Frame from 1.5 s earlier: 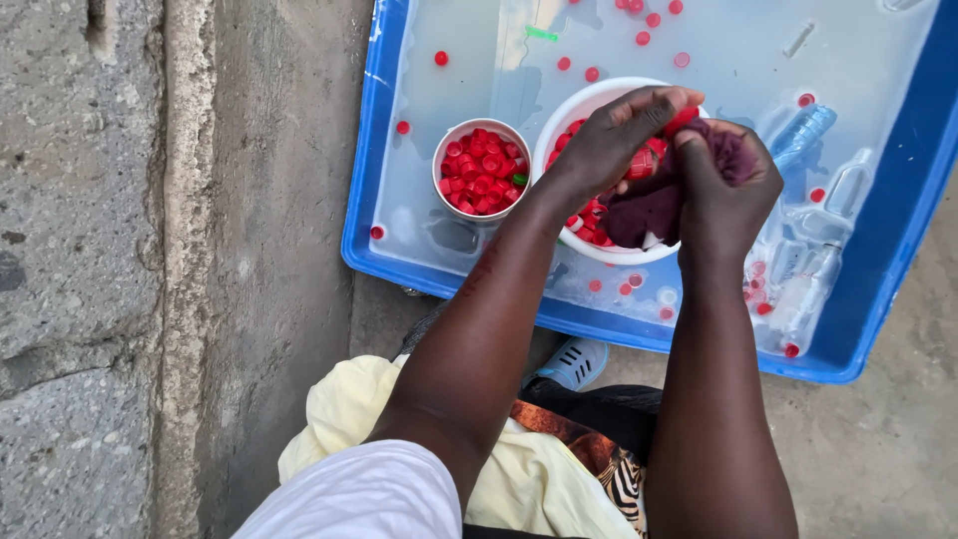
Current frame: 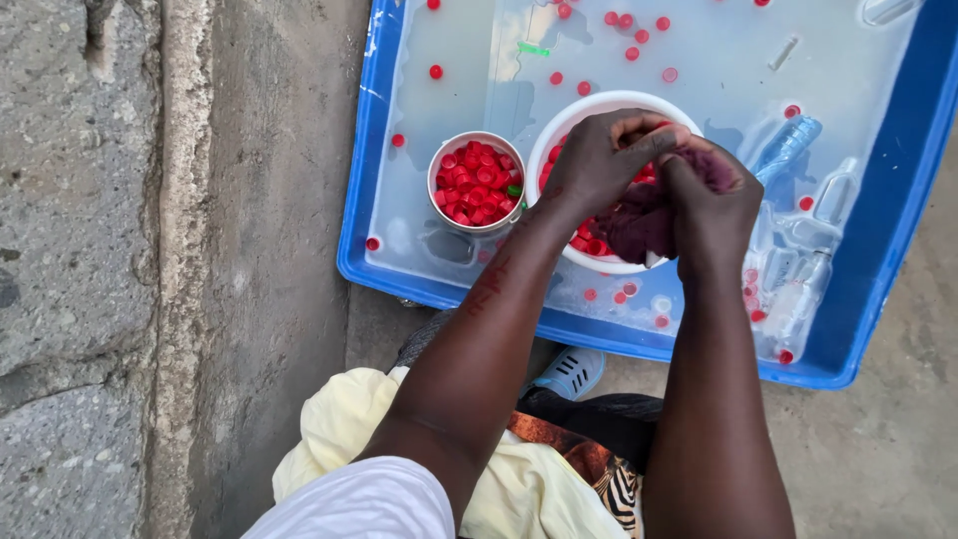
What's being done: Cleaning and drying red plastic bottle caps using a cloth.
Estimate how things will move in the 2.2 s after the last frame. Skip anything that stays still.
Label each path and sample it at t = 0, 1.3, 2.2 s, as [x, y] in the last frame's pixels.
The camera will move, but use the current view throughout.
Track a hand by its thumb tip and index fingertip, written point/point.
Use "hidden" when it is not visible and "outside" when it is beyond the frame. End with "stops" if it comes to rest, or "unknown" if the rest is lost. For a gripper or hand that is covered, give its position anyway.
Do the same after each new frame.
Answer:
red bottle cap: hidden [645, 130] [658, 168]
left hand: [680, 132]/[678, 130] [647, 133]/[683, 113] [685, 133]/[693, 126]
right hand: [667, 161]/[668, 140] [687, 155]/[700, 148] [684, 163]/[686, 170]

